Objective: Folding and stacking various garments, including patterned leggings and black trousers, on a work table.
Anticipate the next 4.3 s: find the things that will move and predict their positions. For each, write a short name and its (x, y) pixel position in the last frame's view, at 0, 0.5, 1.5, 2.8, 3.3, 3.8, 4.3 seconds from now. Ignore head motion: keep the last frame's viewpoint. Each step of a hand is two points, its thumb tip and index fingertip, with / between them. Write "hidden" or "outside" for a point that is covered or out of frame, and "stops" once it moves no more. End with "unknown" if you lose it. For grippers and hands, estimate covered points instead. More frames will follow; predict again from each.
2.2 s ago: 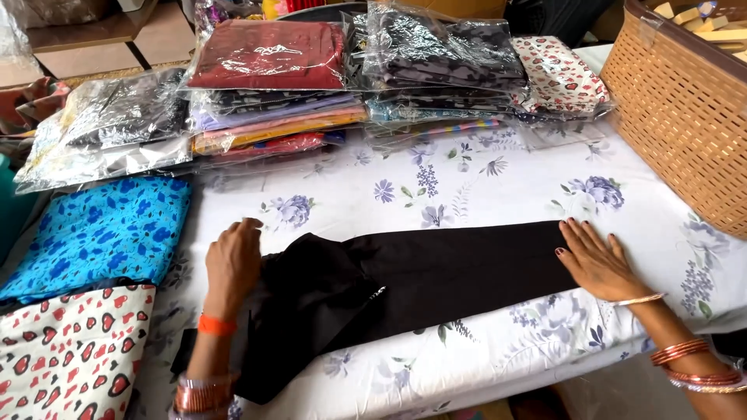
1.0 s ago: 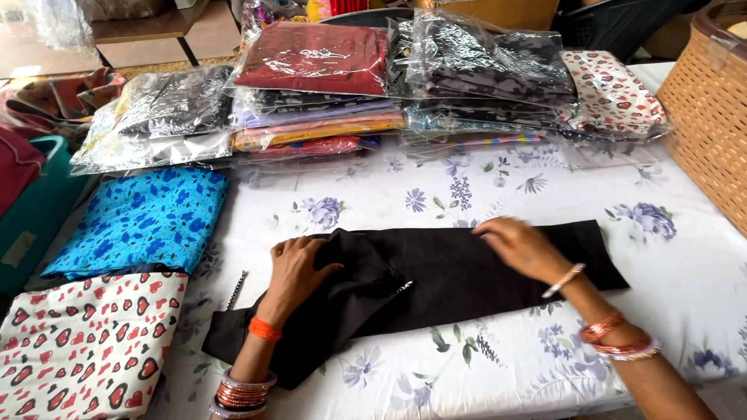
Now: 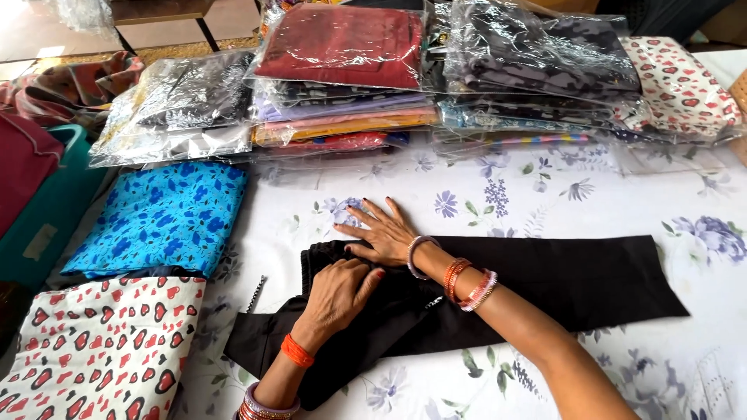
black cargo trousers: (434, 294) (434, 288) (459, 283) (447, 310) (484, 316) (515, 308) (477, 289)
left hand: (384, 279)/(366, 281) (374, 270)/(367, 243) (448, 356)/(466, 321) (311, 369)/(262, 352) (348, 303)/(343, 289) (487, 307)/(500, 291) (378, 350)/(374, 316)
right hand: (350, 253)/(336, 230) (419, 282)/(414, 243) (463, 364)/(456, 329) (644, 280)/(659, 249) (621, 289)/(616, 254) (668, 298)/(600, 274) (611, 324)/(601, 303)

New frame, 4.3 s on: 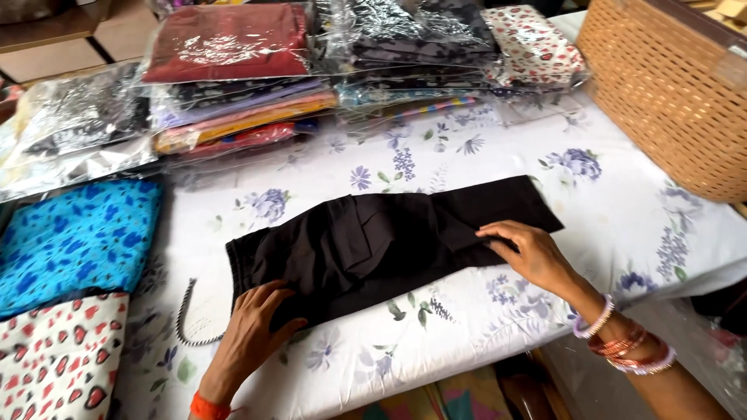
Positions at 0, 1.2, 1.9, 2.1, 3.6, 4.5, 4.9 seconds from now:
left hand: (299, 319)/(290, 290) (253, 261)/(249, 258) (254, 233)/(246, 234) (280, 257)/(265, 246) (362, 240)/(356, 209) (371, 257)/(359, 221) (325, 321)/(315, 284)
right hand: (491, 248)/(481, 233) (525, 212)/(527, 195) (530, 212)/(525, 201) (530, 214)/(525, 202) (374, 251)/(373, 213) (391, 250)/(389, 212) (491, 205)/(494, 175)

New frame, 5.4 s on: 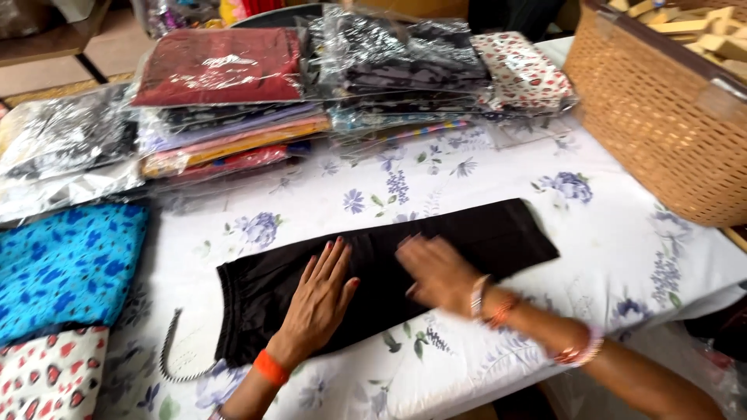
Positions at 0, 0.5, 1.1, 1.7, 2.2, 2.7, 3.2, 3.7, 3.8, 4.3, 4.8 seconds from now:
left hand: (353, 285)/(342, 253) (275, 253)/(270, 226) (289, 364)/(288, 326) (174, 296)/(177, 273) (235, 259)/(241, 253) (378, 267)/(360, 234) (280, 273)/(267, 244) (381, 296)/(363, 258) (385, 311)/(369, 272) (300, 360)/(277, 321) (378, 281)/(366, 249)
right hand: (418, 286)/(411, 246) (498, 199)/(507, 170) (472, 248)/(477, 212) (526, 252)/(517, 242) (519, 214)/(532, 204) (395, 280)/(389, 243) (502, 215)/(509, 187) (413, 291)/(407, 248) (410, 310)/(397, 269) (528, 241)/(528, 207) (408, 276)/(397, 241)

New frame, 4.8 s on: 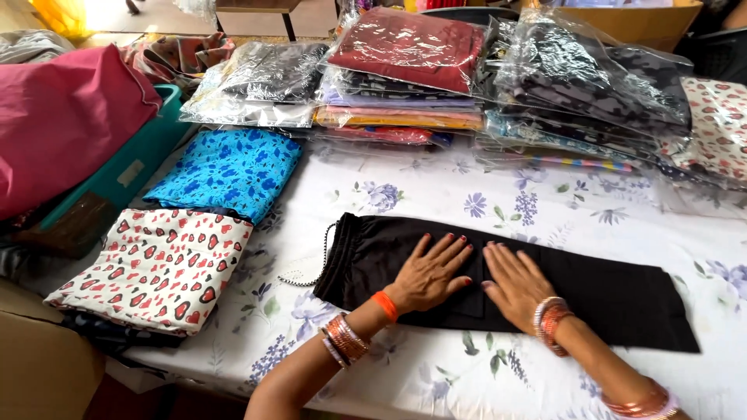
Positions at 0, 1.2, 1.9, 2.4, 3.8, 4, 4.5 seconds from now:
black cargo trousers: (484, 280) (482, 281) (494, 234) (480, 291) (476, 291) stops
left hand: (462, 275)/(462, 242) (359, 231)/(350, 220) (335, 216)/(337, 214) (324, 320)/(327, 300) (373, 239)/(369, 235) stops
right hand: (492, 284)/(493, 248) (631, 280)/(635, 256) (687, 268)/(693, 261) (703, 351)/(680, 333) (660, 275)/(674, 273) (656, 272)/(670, 269) (651, 274)/(665, 272)

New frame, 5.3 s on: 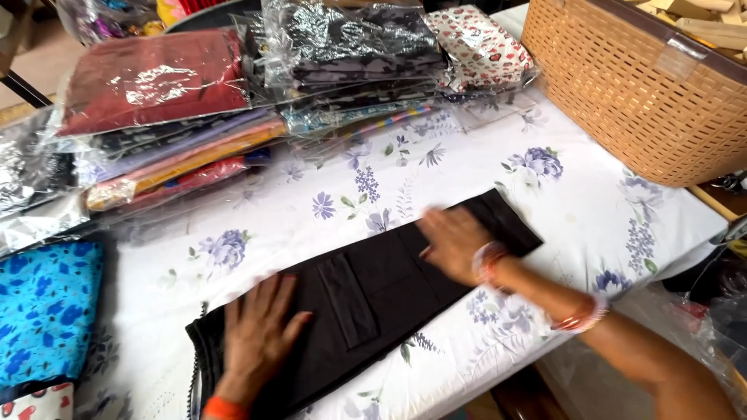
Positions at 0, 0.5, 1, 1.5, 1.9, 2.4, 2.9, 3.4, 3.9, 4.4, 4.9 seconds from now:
black cargo trousers: (364, 295) (364, 295) (359, 296) (356, 306) (343, 321) (318, 331) (365, 299) (354, 272) (376, 277) (372, 281) (381, 286)
left hand: (306, 316)/(287, 277) (258, 315)/(237, 284) (307, 316)/(292, 280) (292, 329)/(291, 305) (265, 329)/(267, 312) (258, 336)/(261, 320) (243, 320)/(227, 298) (204, 309)/(192, 287) (214, 379)/(227, 361) (213, 383)/(220, 371) (337, 394)/(353, 344)
right hand: (426, 256)/(424, 221) (483, 216)/(508, 178) (492, 213)/(514, 197) (491, 204)/(499, 198) (439, 214)/(433, 201) (379, 247)/(376, 231) (501, 201)/(502, 189) (512, 177)/(518, 162) (531, 213)/(525, 205) (540, 218)/(532, 210) (551, 237)/(532, 221)

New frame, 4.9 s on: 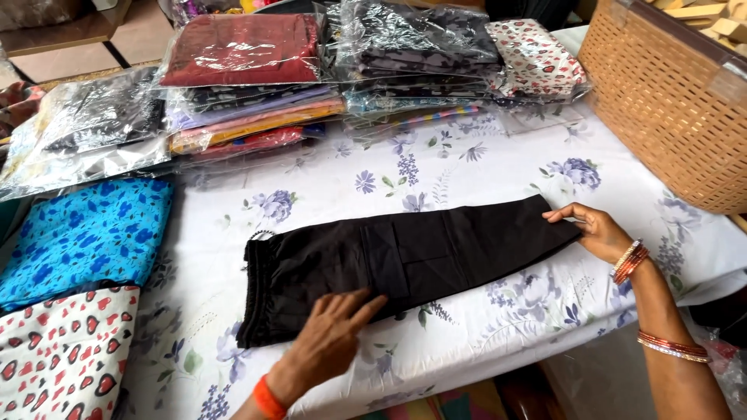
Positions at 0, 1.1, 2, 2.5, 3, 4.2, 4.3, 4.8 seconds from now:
black cargo trousers: (403, 259) (352, 276) (352, 280) (352, 280) (352, 280) (419, 261) (415, 264) (375, 267)
left hand: (354, 336)/(375, 294) (318, 262)/(318, 251) (401, 259)/(389, 229) (401, 259)/(387, 230) (417, 257)/(418, 235) (474, 187)/(471, 157) (462, 189)/(457, 162) (350, 245)/(348, 221)
right hand: (568, 240)/(552, 222) (399, 246)/(375, 234) (420, 239)/(419, 207) (443, 267)/(436, 230) (461, 292)/(459, 248) (474, 293)/(473, 255) (459, 304)/(473, 244) (435, 299)/(420, 264)

